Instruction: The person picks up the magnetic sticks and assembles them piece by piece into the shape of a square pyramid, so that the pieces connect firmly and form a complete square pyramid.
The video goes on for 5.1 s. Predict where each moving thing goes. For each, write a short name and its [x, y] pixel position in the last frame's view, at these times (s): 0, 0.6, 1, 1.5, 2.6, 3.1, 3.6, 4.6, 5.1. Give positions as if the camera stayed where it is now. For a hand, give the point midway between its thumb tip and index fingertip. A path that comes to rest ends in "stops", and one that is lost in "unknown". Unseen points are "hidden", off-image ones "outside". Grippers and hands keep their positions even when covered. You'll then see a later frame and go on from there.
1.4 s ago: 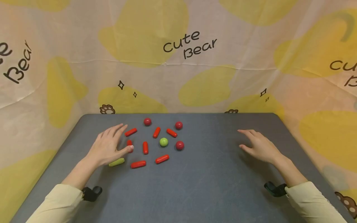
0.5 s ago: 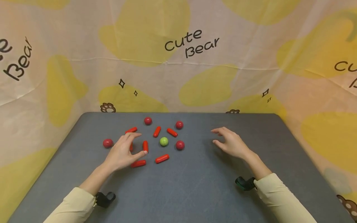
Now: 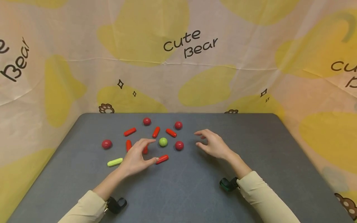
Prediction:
red magnetic ball: [179, 146] [179, 146] [180, 145] [180, 145] [193, 149] [198, 150] stops
red magnetic stick: [162, 159] [162, 159] [162, 159] [162, 159] [176, 154] [183, 150] [188, 150] stops
left hand: [155, 150] [163, 155] [164, 159] [163, 159] [177, 154] [184, 149] [186, 149] [180, 147] [167, 139]
right hand: [194, 140] [181, 144] [176, 145] [175, 146] [189, 149] [194, 150] stops

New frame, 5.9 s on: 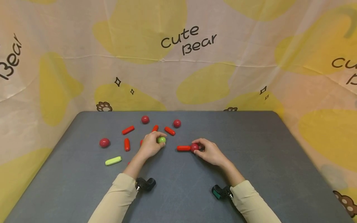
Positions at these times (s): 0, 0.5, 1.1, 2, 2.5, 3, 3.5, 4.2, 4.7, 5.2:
red magnetic ball: [195, 147] [194, 147] [194, 147] [194, 152] [195, 159] [195, 162] [196, 162] stops
red magnetic stick: [184, 149] [184, 148] [182, 148] [184, 149] [186, 151] [186, 153] [190, 152] [194, 151] stops
green magnetic ball: [161, 141] [164, 145] [171, 148] [174, 146] [178, 145] [180, 145] [185, 143] [191, 141] stops
red magnetic stick: [170, 131] [170, 131] [170, 131] [170, 131] [170, 131] [170, 131] [170, 131] [170, 131] [172, 134] [173, 137]
left hand: [164, 140] [166, 144] [172, 148] [174, 145] [178, 145] [180, 145] [173, 134] [173, 130] [173, 135] [173, 137]
right hand: [191, 148] [191, 147] [190, 147] [187, 145] [183, 151] [183, 152] [186, 151] [192, 150] stops

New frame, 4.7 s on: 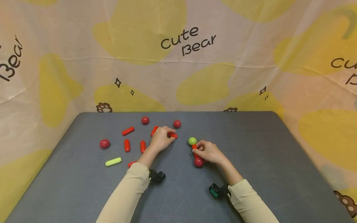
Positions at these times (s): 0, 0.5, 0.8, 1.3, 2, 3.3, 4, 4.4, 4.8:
red magnetic stick: [172, 135] [173, 138] [175, 140] [180, 141] [183, 142] stops
left hand: [173, 135] [173, 138] [175, 139] [181, 141] [183, 142] [176, 130] [179, 124] [179, 127] [177, 129]
right hand: [192, 150] [193, 150] [193, 150] [193, 150] [192, 149] [191, 141] stops

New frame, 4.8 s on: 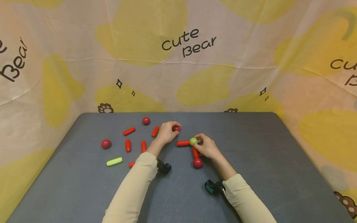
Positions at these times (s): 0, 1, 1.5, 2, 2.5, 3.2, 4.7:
red magnetic ball: [197, 163] [197, 163] [197, 163] [196, 163] [195, 163] [191, 165] [177, 163]
red magnetic stick: [196, 152] [195, 152] [195, 152] [195, 152] [195, 153] [192, 155] [188, 160]
green magnetic ball: [194, 142] [194, 141] [193, 142] [193, 141] [194, 142] [194, 144] [199, 158]
red magnetic stick: [184, 143] [183, 143] [183, 143] [183, 143] [183, 143] [184, 142] [194, 146]
red magnetic ball: [176, 129] [169, 136] [171, 142] [173, 143] [173, 143] [174, 141] [190, 138]
left hand: [178, 129] [171, 136] [171, 142] [173, 142] [172, 142] [185, 160] [179, 163]

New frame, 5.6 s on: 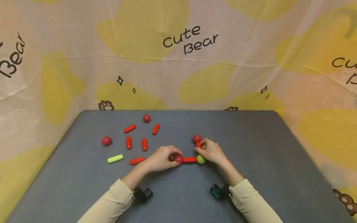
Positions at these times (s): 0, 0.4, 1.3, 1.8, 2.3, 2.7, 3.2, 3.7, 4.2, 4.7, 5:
red magnetic stick: [137, 161] [137, 161] [137, 161] [138, 161] [147, 158] [159, 151] [170, 143] [178, 141] [186, 140] stops
left hand: [178, 160] [168, 155] [137, 161] [136, 162] [146, 158] [158, 151] [169, 143] [177, 141] [183, 140] stops

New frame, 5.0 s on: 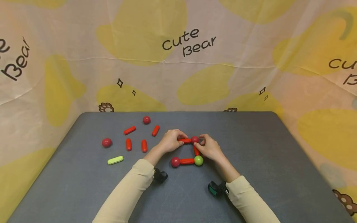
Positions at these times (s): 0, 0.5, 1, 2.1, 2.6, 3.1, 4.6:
red magnetic ball: [107, 143] [107, 143] [107, 143] [107, 143] [107, 143] [106, 143] [157, 138]
left hand: [183, 141] [183, 141] [180, 140] [117, 130] [107, 136] [106, 141] [159, 138]

